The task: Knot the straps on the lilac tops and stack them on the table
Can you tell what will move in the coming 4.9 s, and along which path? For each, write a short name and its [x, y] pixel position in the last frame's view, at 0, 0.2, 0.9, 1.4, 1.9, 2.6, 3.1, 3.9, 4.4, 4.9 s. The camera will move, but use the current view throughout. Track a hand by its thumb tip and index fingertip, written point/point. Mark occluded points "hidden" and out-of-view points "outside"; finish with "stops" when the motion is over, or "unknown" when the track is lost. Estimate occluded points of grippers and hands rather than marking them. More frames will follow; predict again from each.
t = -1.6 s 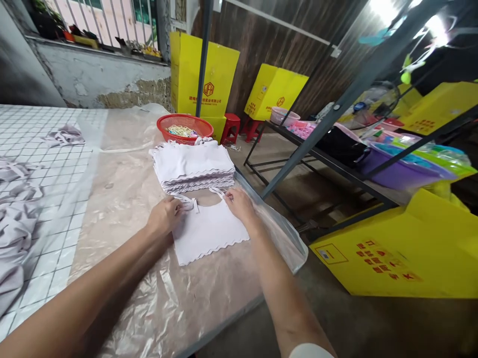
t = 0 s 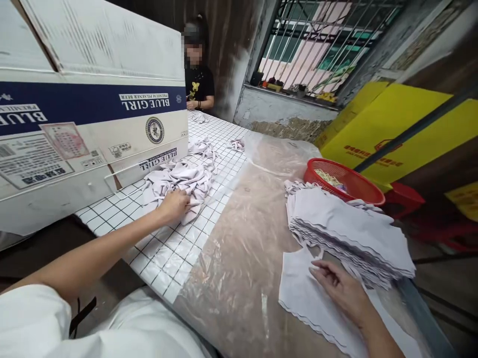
lilac scalloped strap top: [188, 204] [191, 199] [211, 275] [208, 280] [223, 253] [222, 278] [230, 256] [199, 243] [193, 226] [178, 220]
left hand: [189, 205]/[188, 207] [204, 191]/[199, 198] [195, 218]/[198, 215] [229, 232]/[223, 236] [238, 215]/[225, 214] [239, 276]/[241, 266] [222, 222]/[208, 217] [232, 245]/[218, 235] [185, 200]/[180, 204] [202, 217]/[199, 211]
right hand: [309, 267]/[311, 265] [285, 246]/[286, 243] [247, 258]/[249, 258] [224, 277]/[235, 274] [251, 270]/[250, 269] [252, 263]/[252, 268] [274, 293]/[273, 283] [223, 246]/[223, 243] [314, 278]/[308, 284] [200, 227]/[199, 223]

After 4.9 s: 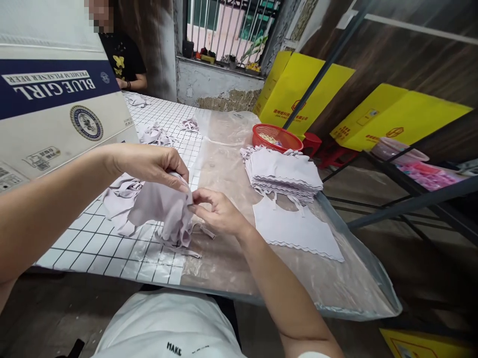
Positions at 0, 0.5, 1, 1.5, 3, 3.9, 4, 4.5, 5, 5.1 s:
lilac scalloped strap top: [164, 209] [174, 202] [191, 207] [215, 206] [206, 237] [206, 238] [207, 239] [212, 240] [202, 235] [205, 232]
left hand: [188, 196]/[182, 193] [200, 178]/[182, 178] [151, 171]/[143, 174] [147, 161]/[136, 155] [152, 240]/[153, 238] [174, 256]/[169, 257] [174, 254]/[169, 258] [194, 222]/[182, 231] [199, 194]/[193, 204] [193, 190]/[189, 199]
right hand: [187, 208]/[185, 206] [185, 210]/[193, 193] [257, 212]/[258, 219] [300, 197]/[304, 203] [250, 276]/[247, 265] [226, 261]/[228, 263] [227, 260]/[229, 264] [206, 254]/[201, 258] [196, 238]/[194, 238] [208, 222]/[205, 226]

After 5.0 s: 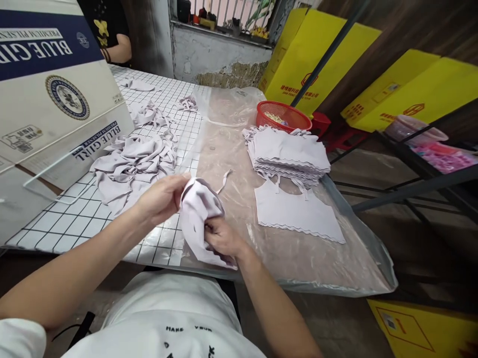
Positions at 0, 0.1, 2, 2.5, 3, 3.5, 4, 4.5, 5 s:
lilac scalloped strap top: [200, 219] [203, 216] [178, 216] [185, 217] [161, 213] [181, 205] [157, 178] [201, 204] [196, 194]
left hand: [196, 176]/[190, 187] [189, 172]/[187, 183] [70, 189]/[65, 182] [128, 178]/[123, 184] [171, 194]/[159, 199] [169, 148]/[156, 163] [68, 70]/[68, 92] [154, 160]/[149, 159] [206, 217]/[197, 218]
right hand: [195, 222]/[193, 222] [207, 205]/[203, 210] [287, 255]/[294, 255] [237, 214]/[240, 210] [180, 214]/[184, 192] [202, 201]/[197, 198] [234, 209]/[234, 214] [273, 189]/[262, 191] [226, 178]/[225, 184]

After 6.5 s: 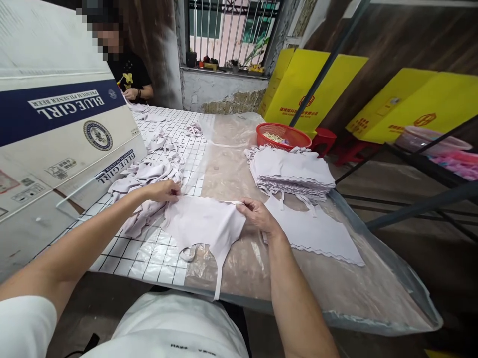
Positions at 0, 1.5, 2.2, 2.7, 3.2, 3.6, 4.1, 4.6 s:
lilac scalloped strap top: [205, 223] [197, 185] [211, 203] [208, 236] [216, 240] [213, 241] [206, 237] [205, 238]
left hand: [180, 200]/[177, 198] [137, 131]/[138, 120] [168, 199]/[166, 204] [158, 247]/[170, 236] [215, 230]/[221, 225] [243, 228]/[249, 216] [241, 228]/[249, 217] [241, 229]/[245, 218]
right hand: [235, 206]/[240, 212] [268, 169]/[276, 148] [261, 214]/[252, 212] [253, 273]/[244, 258] [249, 209]/[249, 212] [236, 196]/[240, 196] [245, 256]/[236, 251] [240, 214]/[248, 219]

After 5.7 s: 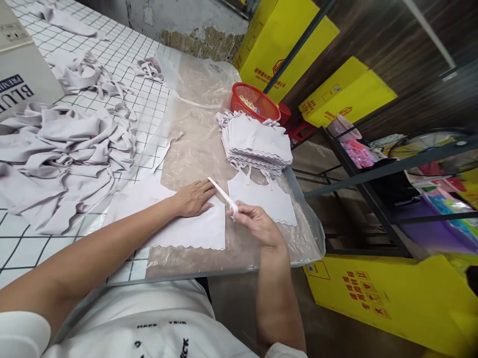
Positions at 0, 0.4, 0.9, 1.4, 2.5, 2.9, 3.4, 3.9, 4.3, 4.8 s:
lilac scalloped strap top: [170, 219] [175, 218] [172, 221] [172, 222] [171, 222] [171, 222] [172, 218] [180, 216] [175, 216] [158, 216]
left hand: [211, 204]/[216, 191] [201, 197]/[201, 195] [193, 208]/[194, 207] [196, 208]/[195, 209] [197, 205]/[193, 208] [199, 206]/[196, 207] [198, 204]/[200, 196] [196, 196]/[198, 194] [153, 172]/[151, 170] [154, 172]/[156, 175]
right hand: [232, 212]/[228, 216] [205, 184]/[205, 187] [202, 198]/[201, 197] [201, 202]/[204, 205] [196, 201]/[199, 204] [204, 187]/[208, 184] [203, 162]/[207, 158] [204, 164]/[206, 162] [187, 154]/[189, 161] [144, 146]/[161, 154]

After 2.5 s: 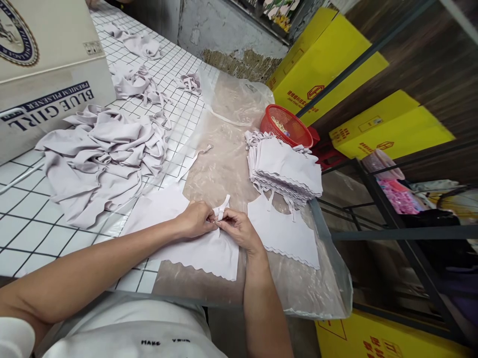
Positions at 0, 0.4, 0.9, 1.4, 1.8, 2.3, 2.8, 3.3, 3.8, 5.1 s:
lilac scalloped strap top: [184, 237] [185, 237] [186, 232] [192, 230] [188, 229] [174, 229] [179, 227] [176, 230] [172, 227] [187, 226]
left hand: [213, 223]/[209, 227] [215, 225]/[212, 226] [214, 222]/[218, 215] [214, 214]/[216, 211] [176, 181]/[175, 178] [178, 181]/[178, 184] [175, 179]/[178, 180] [174, 179]/[178, 180] [175, 179]/[177, 180] [174, 203]/[171, 201]
right hand: [214, 222]/[217, 223] [226, 209]/[229, 205] [227, 179]/[231, 176] [227, 181]/[229, 179] [213, 169]/[212, 175] [177, 158]/[190, 167] [233, 190]/[231, 207] [168, 185]/[180, 194] [195, 252]/[196, 255] [182, 195]/[184, 196]

